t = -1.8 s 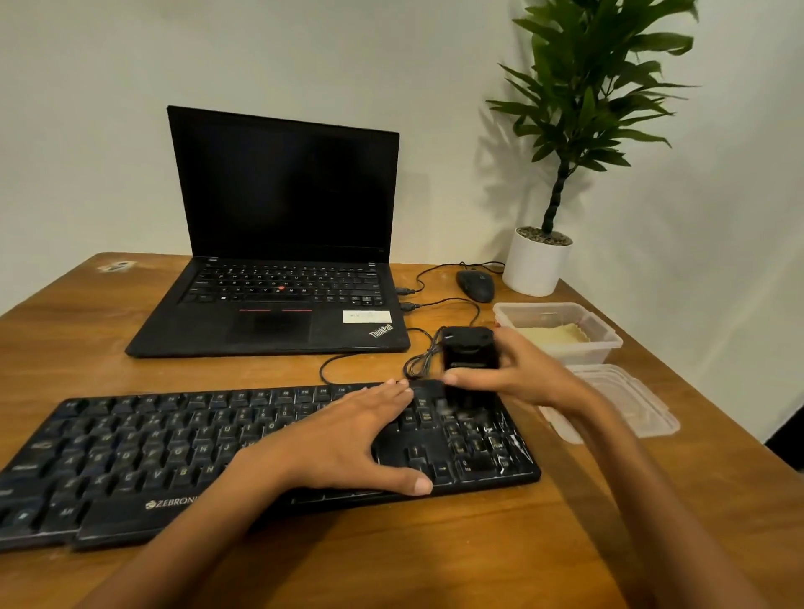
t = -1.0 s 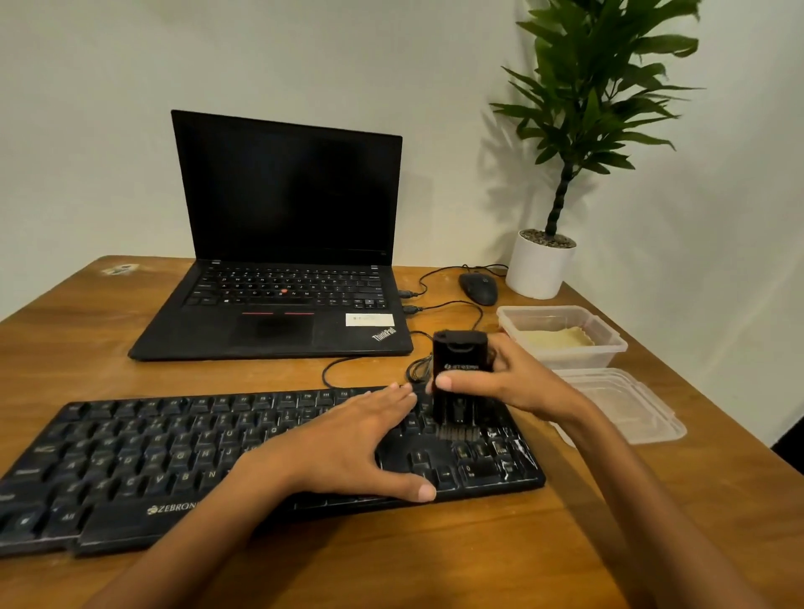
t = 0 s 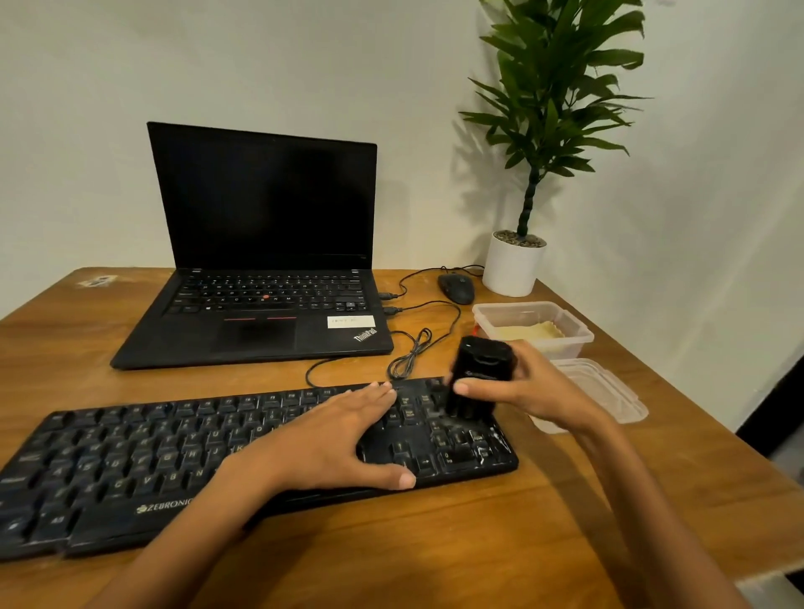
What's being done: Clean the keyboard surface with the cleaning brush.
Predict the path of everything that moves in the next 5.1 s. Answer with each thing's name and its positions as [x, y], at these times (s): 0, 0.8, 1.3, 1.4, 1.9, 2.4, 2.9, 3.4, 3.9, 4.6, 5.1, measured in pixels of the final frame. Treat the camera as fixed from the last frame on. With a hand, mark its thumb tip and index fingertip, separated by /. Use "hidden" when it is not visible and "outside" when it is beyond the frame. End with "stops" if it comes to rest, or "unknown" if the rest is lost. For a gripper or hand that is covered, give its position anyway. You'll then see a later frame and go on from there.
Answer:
black cleaning brush: [479, 377] [473, 380] [470, 394] [480, 369] [499, 379] [454, 397] [490, 391] [462, 373] [487, 391] [479, 400] [485, 402]
left hand: [418, 481]/[408, 380] [426, 478]/[433, 399] [425, 475]/[434, 398] [427, 476]/[434, 398] [425, 478]/[429, 391] [422, 478]/[427, 392] [423, 476]/[439, 404] [420, 475]/[439, 408] stops
right hand: [452, 392]/[449, 367] [449, 379]/[452, 360] [451, 405]/[445, 381] [453, 372]/[462, 355] [477, 388]/[465, 368] [433, 409]/[428, 383] [468, 392]/[466, 369] [436, 369]/[442, 351] [463, 408]/[454, 382] [451, 418]/[443, 391] [462, 412]/[456, 380]

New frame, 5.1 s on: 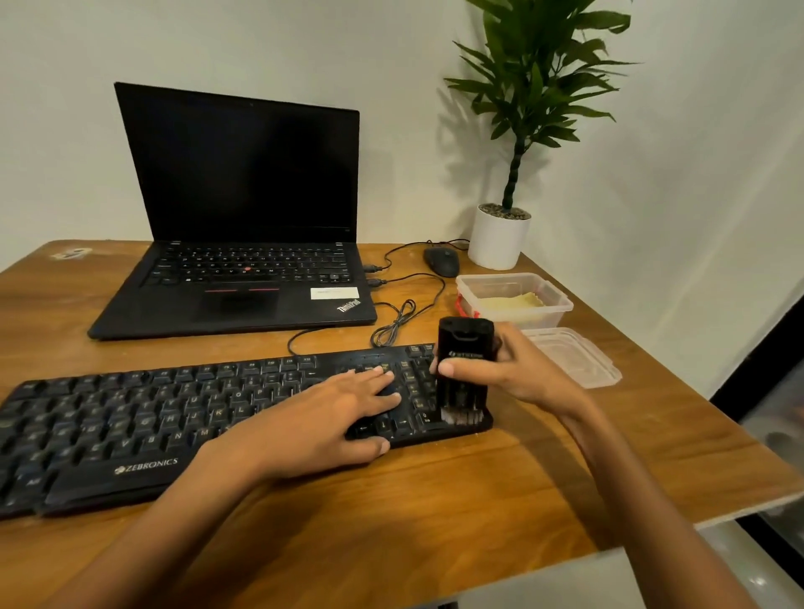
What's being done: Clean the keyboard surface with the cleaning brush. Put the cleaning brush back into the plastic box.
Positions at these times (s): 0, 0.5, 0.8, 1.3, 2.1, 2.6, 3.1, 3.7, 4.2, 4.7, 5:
black cleaning brush: [464, 364] [457, 370] [436, 314] [439, 307] [386, 313] [350, 316] [393, 309] [353, 287] [322, 310] [322, 317] [323, 319]
left hand: [404, 435]/[420, 377] [403, 434]/[419, 376] [402, 433]/[418, 375] [402, 434]/[420, 378] [404, 436]/[421, 382] [401, 434]/[420, 383] [398, 439]/[420, 393] [315, 294]/[318, 288] [292, 305]/[296, 299] [294, 307]/[295, 297] [307, 316]/[295, 302]
right hand: [441, 373]/[436, 345] [435, 374]/[422, 344] [414, 323]/[416, 306] [418, 307]/[425, 296] [368, 311]/[370, 297] [332, 319]/[335, 307] [364, 311]/[370, 295] [344, 263]/[342, 264] [318, 309]/[335, 295] [311, 314]/[324, 301] [306, 321]/[323, 306]

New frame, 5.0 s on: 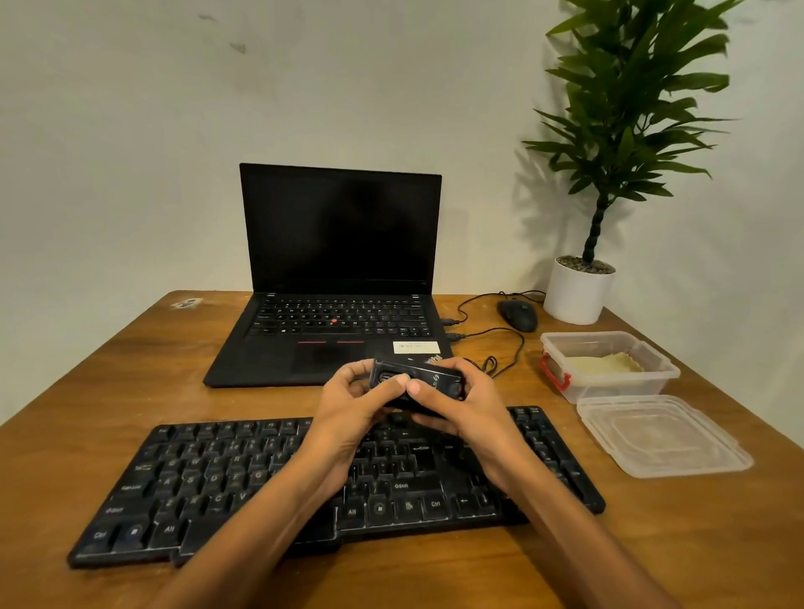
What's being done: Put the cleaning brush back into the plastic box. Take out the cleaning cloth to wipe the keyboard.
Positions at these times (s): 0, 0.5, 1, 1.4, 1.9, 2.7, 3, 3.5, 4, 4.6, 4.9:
black cleaning brush: [417, 380] [423, 367] [520, 401] [692, 472] [721, 499] [713, 499] stops
yellow cleaning cloth: [604, 364] [604, 364] [604, 364] [604, 364] [604, 364] [604, 364] [604, 364] [589, 367] [597, 335] [432, 361] [385, 425]
left hand: [407, 379]/[390, 362] [412, 387]/[390, 341] [513, 434]/[481, 388] [706, 509]/[644, 450] [738, 533]/[668, 469] [675, 407]/[644, 377] [609, 357]/[608, 347] [577, 368]/[575, 356] [586, 324]/[579, 319] [411, 347]/[413, 340] [363, 456]/[359, 450]
right hand: [407, 385]/[419, 368] [420, 380]/[445, 344] [536, 398]/[546, 382] [727, 466]/[723, 455] [739, 493]/[745, 476] [705, 404]/[713, 387] [640, 354]/[634, 343] [609, 363]/[600, 361] [610, 335]/[610, 328] [456, 349]/[448, 343] [408, 440]/[401, 430]

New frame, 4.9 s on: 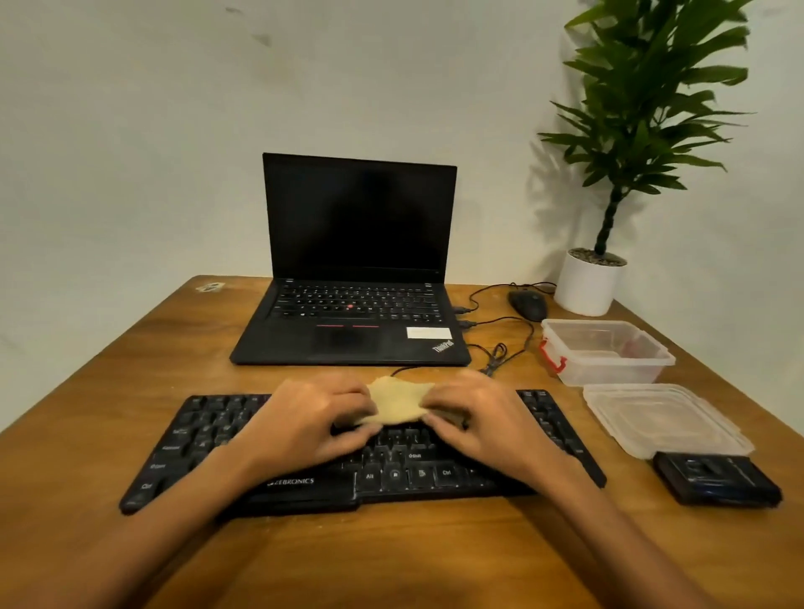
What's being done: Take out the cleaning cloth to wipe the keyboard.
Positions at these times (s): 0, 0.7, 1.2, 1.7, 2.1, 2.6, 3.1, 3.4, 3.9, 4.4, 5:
yellow cleaning cloth: [400, 399] [393, 407] [399, 437] [405, 438] [405, 433] [336, 439] [347, 432] [352, 433] [343, 435] [365, 437] [348, 412]
left hand: [380, 426]/[375, 422] [364, 402]/[367, 386] [356, 470]/[355, 467] [386, 463]/[407, 417] [387, 464]/[408, 416] [319, 448]/[342, 401] [322, 450]/[345, 402] [326, 451]/[348, 408] [323, 453]/[345, 406] [333, 490]/[360, 443] [244, 457]/[280, 399]
right hand: [421, 413]/[414, 406] [422, 395]/[418, 384] [433, 487]/[426, 471] [423, 423]/[455, 407] [416, 409]/[422, 385] [333, 409]/[321, 363] [317, 440]/[324, 371] [337, 437]/[325, 373] [307, 433]/[321, 361] [376, 413]/[395, 392] [358, 380]/[362, 374]

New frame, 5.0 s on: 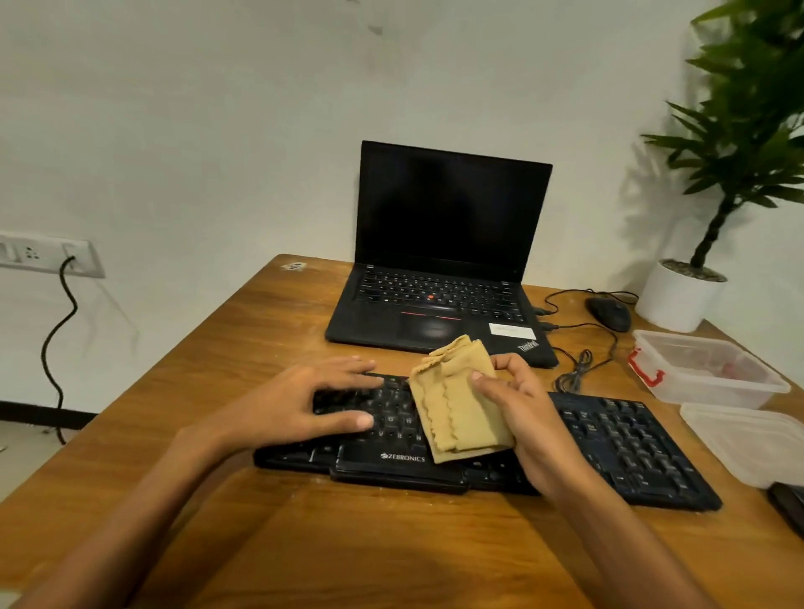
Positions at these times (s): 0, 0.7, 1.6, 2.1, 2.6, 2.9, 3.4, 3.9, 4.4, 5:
yellow cleaning cloth: [459, 399] [319, 374] [298, 392] [308, 374] [344, 380] [321, 380] [298, 409] [307, 391] [303, 412] [340, 424]
left hand: [375, 429]/[394, 379] [255, 475]/[297, 358] [269, 472]/[307, 350] [269, 473]/[312, 354] [279, 467]/[309, 351] [279, 467]/[311, 352] [273, 474]/[307, 352] [277, 472]/[307, 352] [273, 475]/[307, 354] [270, 471]/[305, 355]
right hand: [471, 370]/[474, 364] [329, 395]/[315, 380] [324, 388]/[276, 379] [329, 387]/[276, 361] [372, 379]/[323, 373] [336, 394]/[292, 372] [320, 416]/[281, 417] [325, 419]/[278, 399] [332, 418]/[276, 411] [373, 431]/[317, 428]

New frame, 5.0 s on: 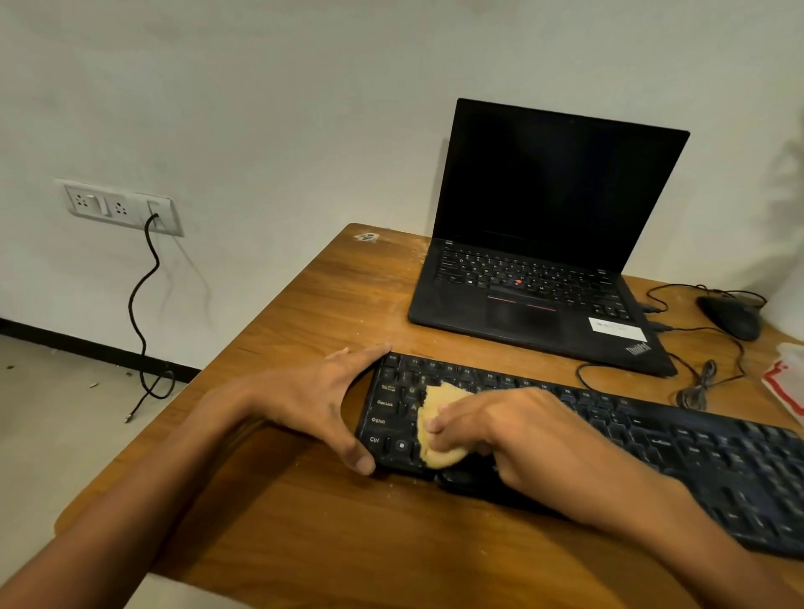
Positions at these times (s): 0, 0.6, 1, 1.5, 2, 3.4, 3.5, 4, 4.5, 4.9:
yellow cleaning cloth: [443, 424] [462, 435] [499, 426] [447, 438] [465, 413] [454, 410] [474, 376] [470, 413] [470, 413] [460, 404]
left hand: [369, 468]/[396, 339] [390, 483]/[426, 380] [391, 487]/[433, 382] [389, 483]/[432, 385] [431, 459]/[453, 376] [431, 463]/[441, 354] [432, 465]/[442, 355] [432, 464]/[443, 356] [435, 467]/[446, 358] [439, 468]/[446, 358]
right hand: [479, 436]/[420, 426] [513, 476]/[447, 457] [529, 429]/[469, 422] [491, 472]/[425, 458] [502, 452]/[451, 434] [493, 416]/[432, 402] [501, 381]/[450, 356] [508, 429]/[450, 417] [510, 437]/[452, 419] [495, 427]/[455, 424]

